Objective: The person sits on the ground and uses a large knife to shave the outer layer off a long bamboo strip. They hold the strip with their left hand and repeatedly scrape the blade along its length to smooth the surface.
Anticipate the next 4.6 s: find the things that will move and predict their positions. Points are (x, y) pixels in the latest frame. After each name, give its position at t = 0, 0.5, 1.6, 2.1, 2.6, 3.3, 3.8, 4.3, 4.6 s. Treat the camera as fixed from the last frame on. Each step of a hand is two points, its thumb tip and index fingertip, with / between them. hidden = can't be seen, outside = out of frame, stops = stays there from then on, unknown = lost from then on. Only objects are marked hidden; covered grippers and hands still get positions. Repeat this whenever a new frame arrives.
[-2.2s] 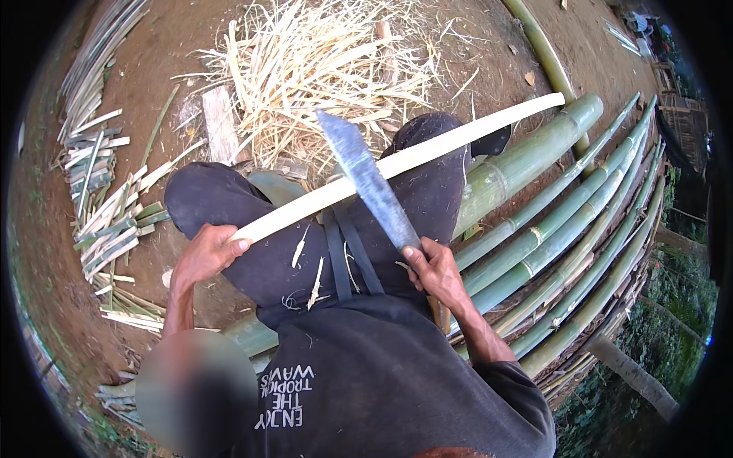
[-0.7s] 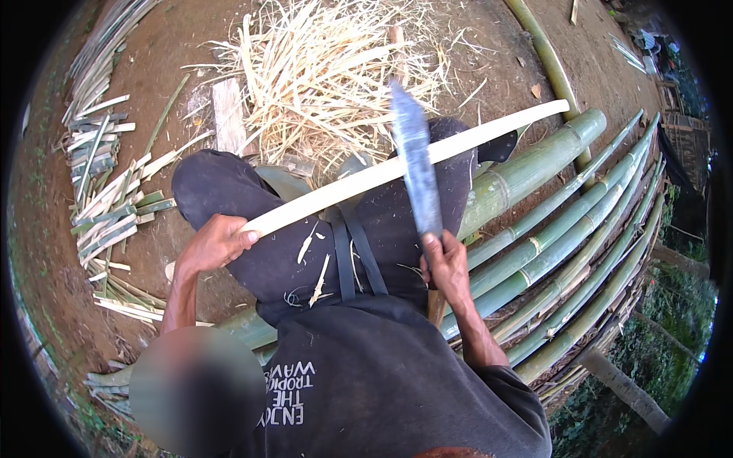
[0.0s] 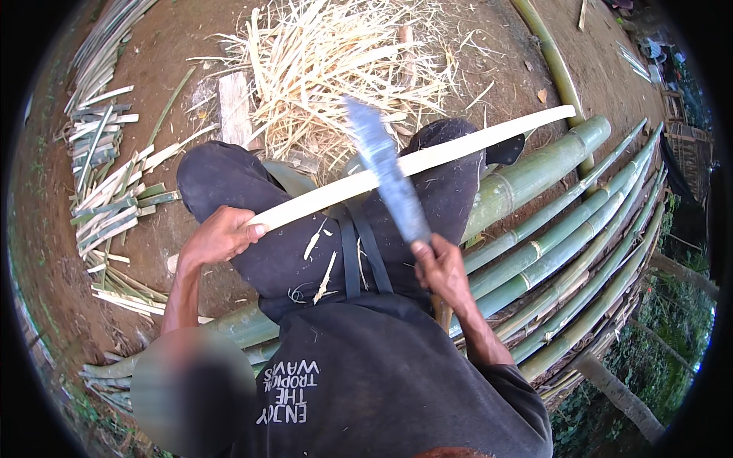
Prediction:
large knife with wooden handle: (404, 206) (416, 206) (425, 206) (427, 203) (497, 189) (480, 192) (476, 186) (455, 197) (442, 200)
long pale bamboo strip: (368, 181) (377, 177) (381, 179) (380, 178) (392, 173) (391, 174) (388, 176) stops
right hand: (415, 243)/(419, 258) (431, 240)/(432, 257) (433, 244)/(434, 258) (433, 241)/(433, 257) (489, 204)/(481, 216) (478, 212)/(470, 226) (477, 209)/(471, 221) (460, 224)/(455, 237) (453, 228)/(449, 238)

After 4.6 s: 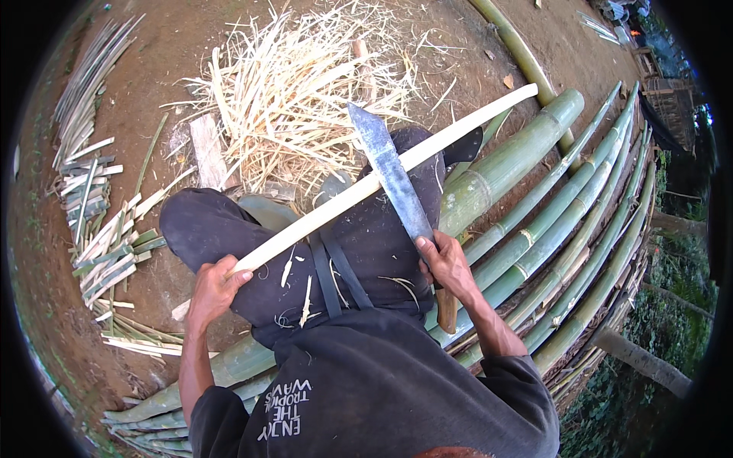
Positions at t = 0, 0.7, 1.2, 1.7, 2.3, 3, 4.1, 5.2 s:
large knife with wooden handle: (409, 208) (470, 181) (434, 190) (437, 192) (401, 211) (426, 192) (449, 181) (452, 179)
right hand: (424, 234)/(423, 244) (468, 198)/(460, 209) (441, 212)/(440, 228) (443, 215)/(443, 231) (411, 241)/(416, 249) (430, 217)/(428, 233) (448, 203)/(442, 217) (450, 203)/(447, 218)

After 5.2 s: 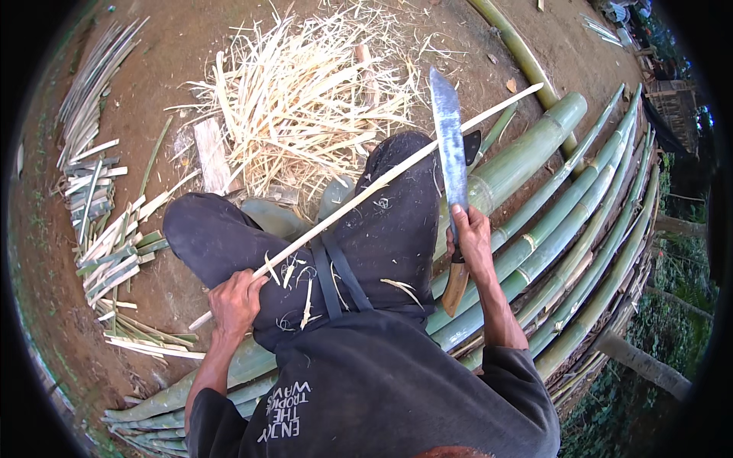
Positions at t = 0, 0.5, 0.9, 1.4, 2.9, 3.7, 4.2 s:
large knife with wooden handle: (455, 184) (436, 195) (443, 193) (412, 206) (432, 193) (449, 186) (402, 211)
right hand: (452, 208)/(449, 223) (442, 220)/(441, 236) (442, 217)/(441, 235) (422, 234)/(423, 248) (435, 216)/(432, 231) (446, 208)/(444, 221) (415, 237)/(421, 251)

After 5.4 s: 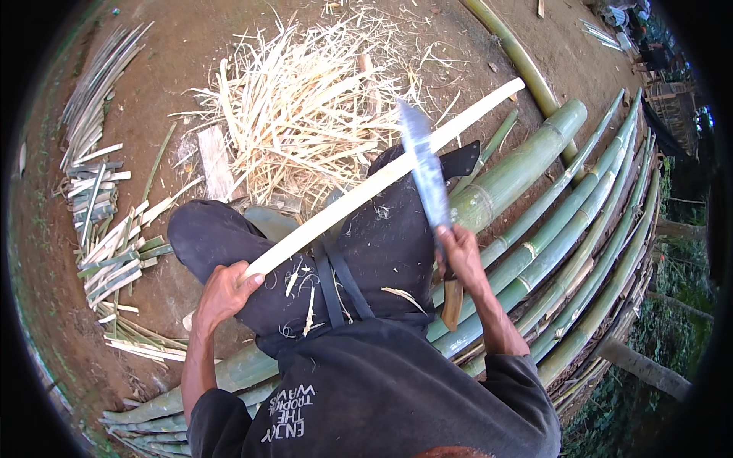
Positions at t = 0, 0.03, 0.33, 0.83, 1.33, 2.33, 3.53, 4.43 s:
large knife with wooden handle: (434, 204) (418, 213) (439, 201) (409, 220) (437, 203) (480, 170) (462, 173) (415, 206)
long pale bamboo strip: (357, 197) (357, 196) (356, 195) (355, 196) (356, 197) (352, 203) (343, 207) (340, 210)
left hand: (263, 276)/(245, 285) (263, 276)/(245, 285) (263, 275)/(244, 285) (260, 275)/(245, 286) (263, 278)/(245, 283) (252, 291)/(232, 294) (240, 297)/(221, 301) (244, 295)/(225, 298)
right hand: (436, 231)/(436, 247) (427, 240)/(429, 255) (437, 228)/(435, 242) (426, 241)/(428, 254) (437, 230)/(434, 243) (475, 181)/(471, 195) (460, 193)/(459, 209) (431, 226)/(434, 239)

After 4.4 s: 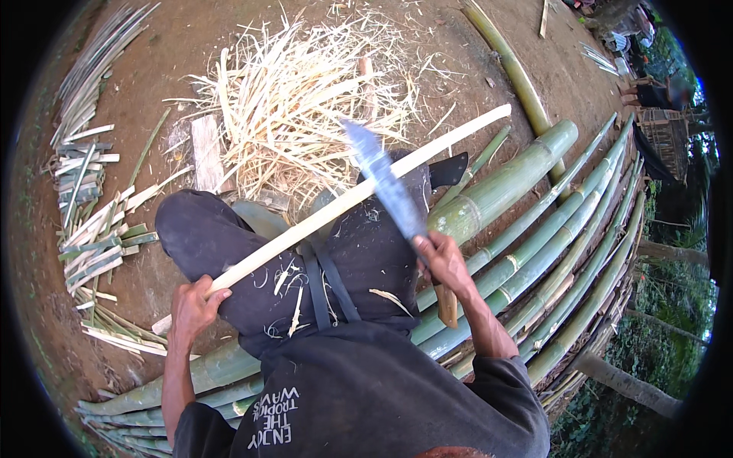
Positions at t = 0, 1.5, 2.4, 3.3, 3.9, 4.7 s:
large knife with wooden handle: (405, 213) (395, 217) (440, 192) (448, 193) (430, 206) (435, 207)
long pale bamboo strip: (331, 212) (331, 209) (334, 203) (343, 202) (342, 201) (337, 186)
left hand: (228, 292)/(209, 294) (228, 291)/(210, 295) (224, 291)/(204, 295) (220, 291)/(199, 295) (219, 289)/(198, 294) (200, 275)/(181, 279)
right hand: (420, 234)/(422, 247) (411, 239)/(412, 254) (442, 209)/(438, 221) (453, 211)/(451, 226) (441, 222)/(439, 238) (439, 225)/(437, 242)

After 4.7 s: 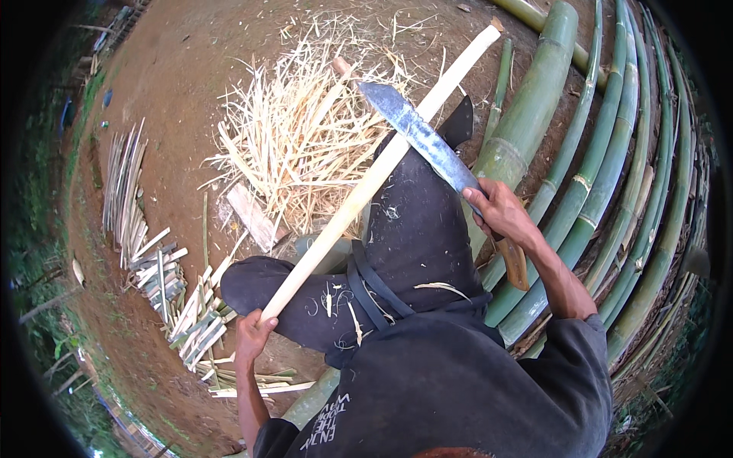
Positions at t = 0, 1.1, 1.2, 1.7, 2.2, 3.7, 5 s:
large knife with wooden handle: (454, 172) (464, 158) (442, 181) (455, 165) (412, 212) (467, 160) (472, 161)
long pale bamboo strip: (365, 191) (360, 195) (360, 194) (359, 196) (352, 200) (365, 200) (370, 194)
left hand: (277, 319)/(264, 328) (280, 305)/(264, 313) (280, 305)/(263, 313) (281, 304)/(265, 312) (281, 303)/(265, 311) (207, 321)/(213, 321) (207, 334)/(215, 334)
right hand: (465, 188)/(473, 205) (466, 183)/(472, 200) (457, 197)/(465, 214) (457, 192)/(463, 209) (431, 228)/(443, 238) (474, 182)/(471, 188) (469, 189)/(470, 198)

